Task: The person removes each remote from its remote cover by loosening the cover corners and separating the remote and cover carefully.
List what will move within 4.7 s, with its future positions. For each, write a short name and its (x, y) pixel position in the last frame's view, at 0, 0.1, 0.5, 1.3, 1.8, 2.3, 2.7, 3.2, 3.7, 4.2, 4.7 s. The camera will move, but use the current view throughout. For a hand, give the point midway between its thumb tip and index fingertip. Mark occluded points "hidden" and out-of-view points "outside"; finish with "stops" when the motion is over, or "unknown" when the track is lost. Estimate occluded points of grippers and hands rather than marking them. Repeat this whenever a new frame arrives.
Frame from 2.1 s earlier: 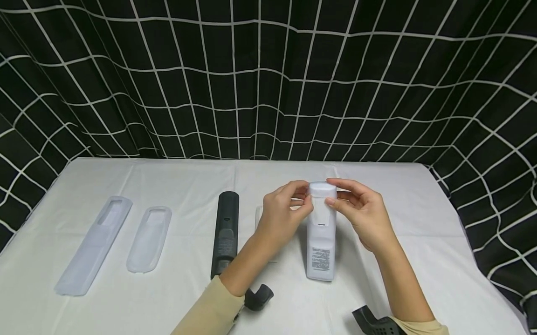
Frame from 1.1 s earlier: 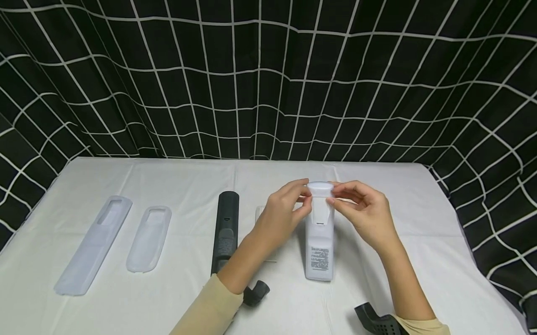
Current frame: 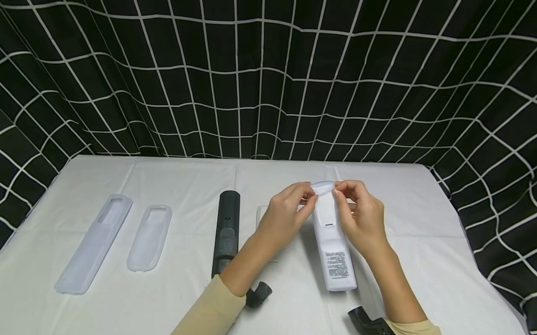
large white remote control: (331, 235) (327, 236) (321, 236) (318, 236) (318, 234) (315, 233) (319, 233) (320, 230) (317, 227) stops
translucent silicone remote cover: (331, 236) (327, 237) (321, 237) (318, 236) (318, 235) (315, 234) (319, 233) (320, 231) (317, 228) stops
left hand: (322, 193) (318, 194) (312, 192) (306, 185) (308, 183) (309, 184) (315, 184) (326, 190) (322, 188) (325, 190) (329, 193)

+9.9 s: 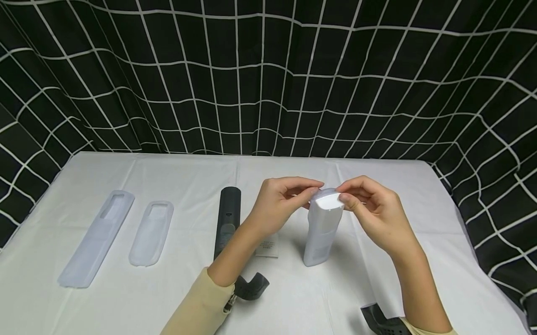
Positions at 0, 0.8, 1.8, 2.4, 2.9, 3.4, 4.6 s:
large white remote control: (322, 229) (325, 212) (325, 212) (325, 211) (329, 209) (331, 204) (348, 185)
translucent silicone remote cover: (321, 230) (323, 213) (324, 214) (323, 214) (326, 212) (328, 208) (341, 188)
left hand: (325, 187) (326, 187) (333, 192) (333, 194) (332, 193) (331, 191) (328, 195)

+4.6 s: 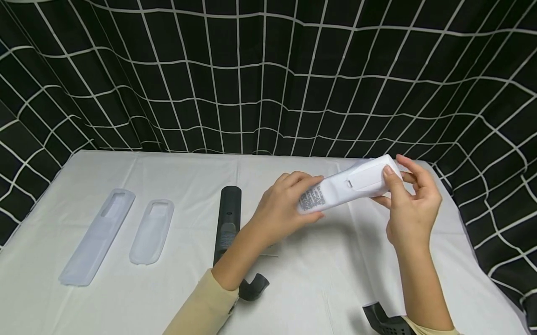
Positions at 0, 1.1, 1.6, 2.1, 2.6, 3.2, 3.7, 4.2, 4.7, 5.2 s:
large white remote control: (348, 185) (334, 201) (330, 204) (332, 204) (333, 205) (329, 203) (327, 203) (324, 205) (328, 205) (337, 198)
translucent silicone remote cover: (341, 188) (326, 202) (322, 205) (322, 205) (322, 206) (319, 203) (317, 204) (315, 205) (316, 206) (326, 198)
left hand: (329, 195) (315, 201) (313, 204) (311, 206) (308, 207) (309, 203) (313, 204) (309, 206) (305, 207) (299, 195)
right hand: (388, 163) (373, 200) (371, 202) (374, 203) (376, 203) (368, 202) (365, 203) (362, 204) (365, 204) (376, 199)

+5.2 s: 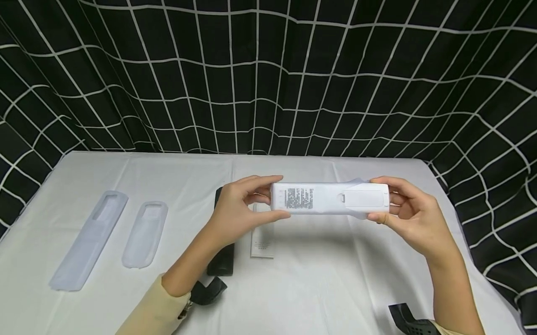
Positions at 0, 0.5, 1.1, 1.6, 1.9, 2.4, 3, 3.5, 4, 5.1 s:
large white remote control: (332, 198) (337, 193) (331, 198) (331, 197) (330, 199) (323, 198) (326, 197) (329, 193) (338, 187) (331, 190)
translucent silicone remote cover: (321, 198) (327, 193) (321, 198) (320, 197) (319, 199) (313, 198) (314, 197) (318, 192) (327, 186) (319, 189)
left hand: (294, 195) (289, 189) (285, 187) (283, 188) (281, 189) (274, 186) (272, 185) (280, 182) (289, 192) (280, 191)

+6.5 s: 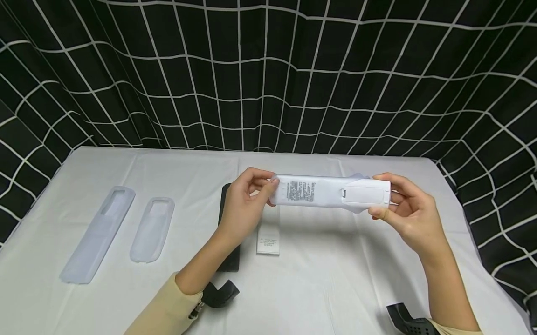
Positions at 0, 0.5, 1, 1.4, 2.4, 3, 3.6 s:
translucent silicone remote cover: (322, 192) (320, 192) (319, 191) (326, 190) (316, 190) (300, 184) (303, 190)
left hand: (287, 180) (280, 179) (277, 179) (291, 176) (280, 180) (272, 175) (289, 181)
right hand: (374, 194) (372, 195) (374, 194) (377, 192) (371, 193) (381, 190) (384, 186)

